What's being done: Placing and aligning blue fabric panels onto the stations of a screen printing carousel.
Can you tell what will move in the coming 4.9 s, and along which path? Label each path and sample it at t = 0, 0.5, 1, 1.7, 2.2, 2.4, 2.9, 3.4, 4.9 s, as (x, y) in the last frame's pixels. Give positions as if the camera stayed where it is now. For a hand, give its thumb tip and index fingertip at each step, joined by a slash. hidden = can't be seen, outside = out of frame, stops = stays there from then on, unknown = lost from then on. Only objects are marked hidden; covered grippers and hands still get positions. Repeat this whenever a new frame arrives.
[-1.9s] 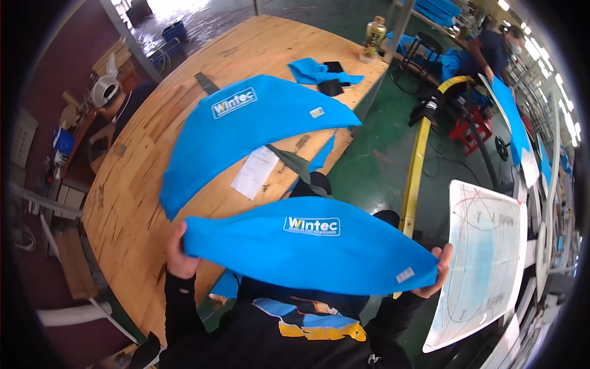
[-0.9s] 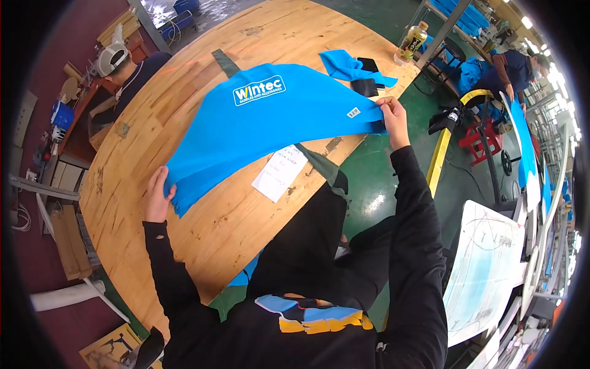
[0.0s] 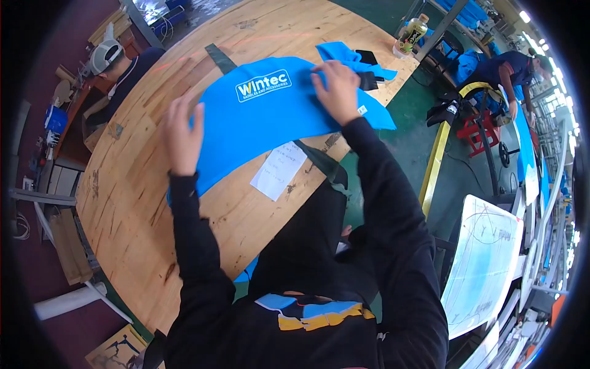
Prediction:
blue Wintec fabric panel: hidden hidden hidden hidden hidden hidden hidden outside (476, 282)
left hand: (199, 108)/(190, 98) (226, 84)/(225, 79) (225, 87)/(226, 83) (223, 81)/(222, 75) (243, 92)/(244, 76) (244, 93)/(242, 75) (240, 93)/(236, 74) (175, 74)/(186, 66) (477, 231)/(476, 223)
right hand: (316, 77)/(318, 70) (278, 66)/(281, 60) (280, 72)/(283, 68) (277, 64)/(278, 58) (268, 71)/(271, 61) (270, 80)/(273, 61) (367, 123)/(375, 106) (384, 251)/(389, 244) (450, 324)/(446, 326)

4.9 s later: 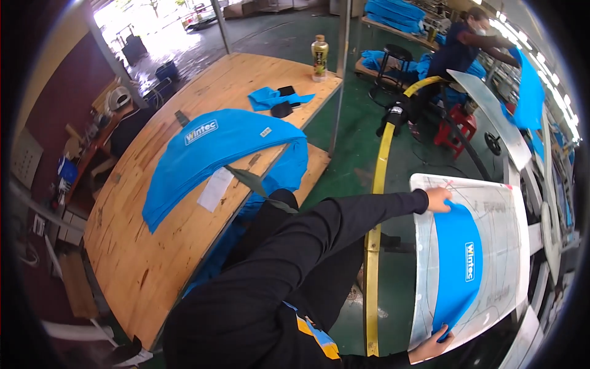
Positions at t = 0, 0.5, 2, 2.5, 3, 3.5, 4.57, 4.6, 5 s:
blue Wintec fabric panel: (457, 263) (413, 290) (191, 145) (200, 145) (208, 146) stops
left hand: (448, 211)/(446, 204) (406, 278)/(407, 266) (144, 189)/(146, 182) (146, 203)/(146, 196) (149, 213)/(146, 206) (242, 203)/(244, 196) (254, 209)/(252, 209) stops
right hand: (449, 326)/(446, 330) (436, 273)/(441, 270) (286, 107)/(289, 110) (296, 118)/(299, 122) (310, 129)/(312, 127) (286, 200)/(286, 190) unknown

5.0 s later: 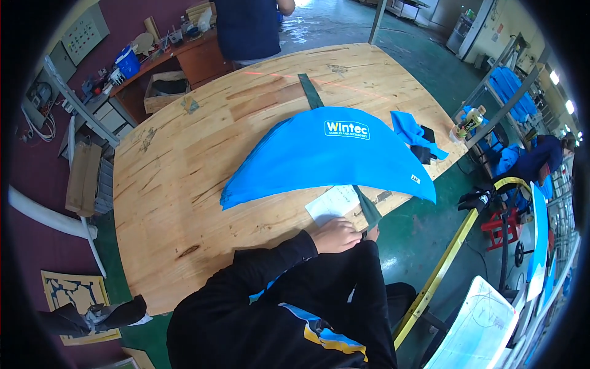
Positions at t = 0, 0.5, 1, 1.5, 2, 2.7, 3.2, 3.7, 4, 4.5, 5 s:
blue Wintec fabric panel: hidden hidden hidden outside (461, 367) (463, 355) (470, 367) (457, 332) (382, 304) (370, 190) (345, 146)
left hand: (357, 242)/(355, 239) (355, 241)/(354, 239) (354, 239)/(353, 238) (377, 256)/(378, 255) (463, 316)/(475, 312) (476, 294)/(480, 290) (471, 351)/(468, 346) (452, 295)/(448, 295) (301, 228)/(313, 230) (219, 136)/(235, 134) (228, 143)/(235, 147)

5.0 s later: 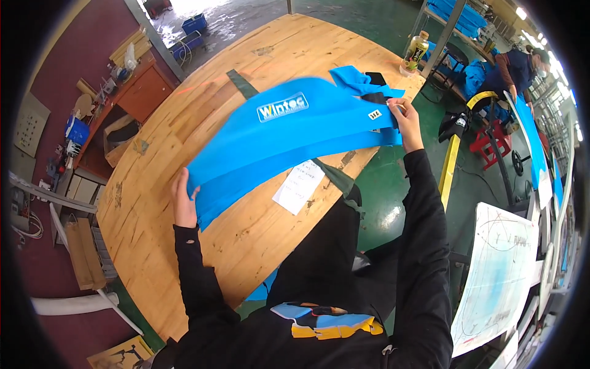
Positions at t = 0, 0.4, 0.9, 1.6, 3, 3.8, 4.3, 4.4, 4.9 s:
blue Wintec fabric panel: outside outside outside outside outside outside outside outside (460, 298)
left hand: (179, 170)/(187, 170) (196, 188)/(198, 186) (210, 188)/(200, 173) (339, 207)/(347, 195) (348, 211)/(352, 204) (349, 208)/(352, 204) (450, 261)/(461, 258) (466, 276)/(479, 274) (478, 262)/(488, 253)
right hand: (392, 102)/(391, 100) (389, 118)/(391, 117) (372, 122)/(380, 108) (365, 230)/(371, 221) (364, 233)/(366, 231) (366, 231)/(369, 225) (463, 305)/(466, 297) (470, 329)/(473, 322) (445, 362)/(451, 365)

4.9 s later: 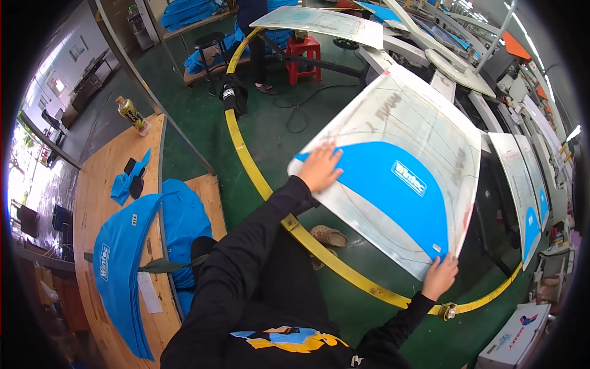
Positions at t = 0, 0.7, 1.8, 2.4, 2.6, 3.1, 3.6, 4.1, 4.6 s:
blue Wintec fabric panel: (398, 187) (384, 175) (138, 316) (101, 279) (112, 274) (119, 268) (119, 275) (120, 264) (120, 264)
left hand: (340, 170)/(341, 151) (357, 173)/(349, 171) (123, 366)/(119, 354) (112, 348)/(114, 341) (125, 344)/(131, 344) (134, 344)/(134, 343) (135, 345)/(136, 344) (135, 347)/(135, 346) (133, 294)/(129, 290)
right hand: (439, 258)/(451, 251) (413, 214)/(416, 218) (216, 188)/(208, 178) (122, 189)/(125, 190) (138, 196)/(142, 192) (146, 196)/(147, 190) (107, 286)/(98, 271) (112, 252)/(105, 235) (212, 211)/(212, 195)

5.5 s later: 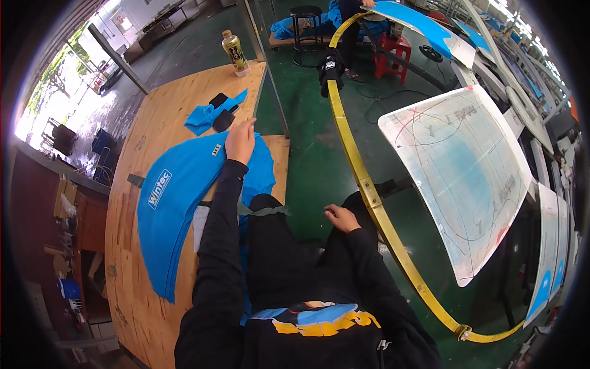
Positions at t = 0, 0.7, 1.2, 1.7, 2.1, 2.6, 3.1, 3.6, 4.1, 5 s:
blue Wintec fabric panel: (540, 293) (540, 293) (540, 293) (540, 293) (467, 213) (449, 180) (459, 181) (368, 196) (204, 216) (166, 200)
left hand: (253, 129)/(255, 122) (249, 138)/(247, 131) (274, 152)/(273, 135) (366, 163)/(375, 148) (429, 172)/(436, 157) (405, 131)/(402, 126) (475, 174)/(473, 168) (305, 195)/(301, 175) (116, 266)/(112, 253) (152, 275)/(149, 269)
right hand: (327, 213)/(327, 208) (327, 212)/(327, 207) (325, 212)/(325, 208) (412, 232)/(410, 222) (492, 267)/(497, 268) (476, 250)/(478, 253) (485, 189)/(486, 192) (440, 185)/(451, 185) (261, 98)/(266, 96) (236, 130)/(240, 127)

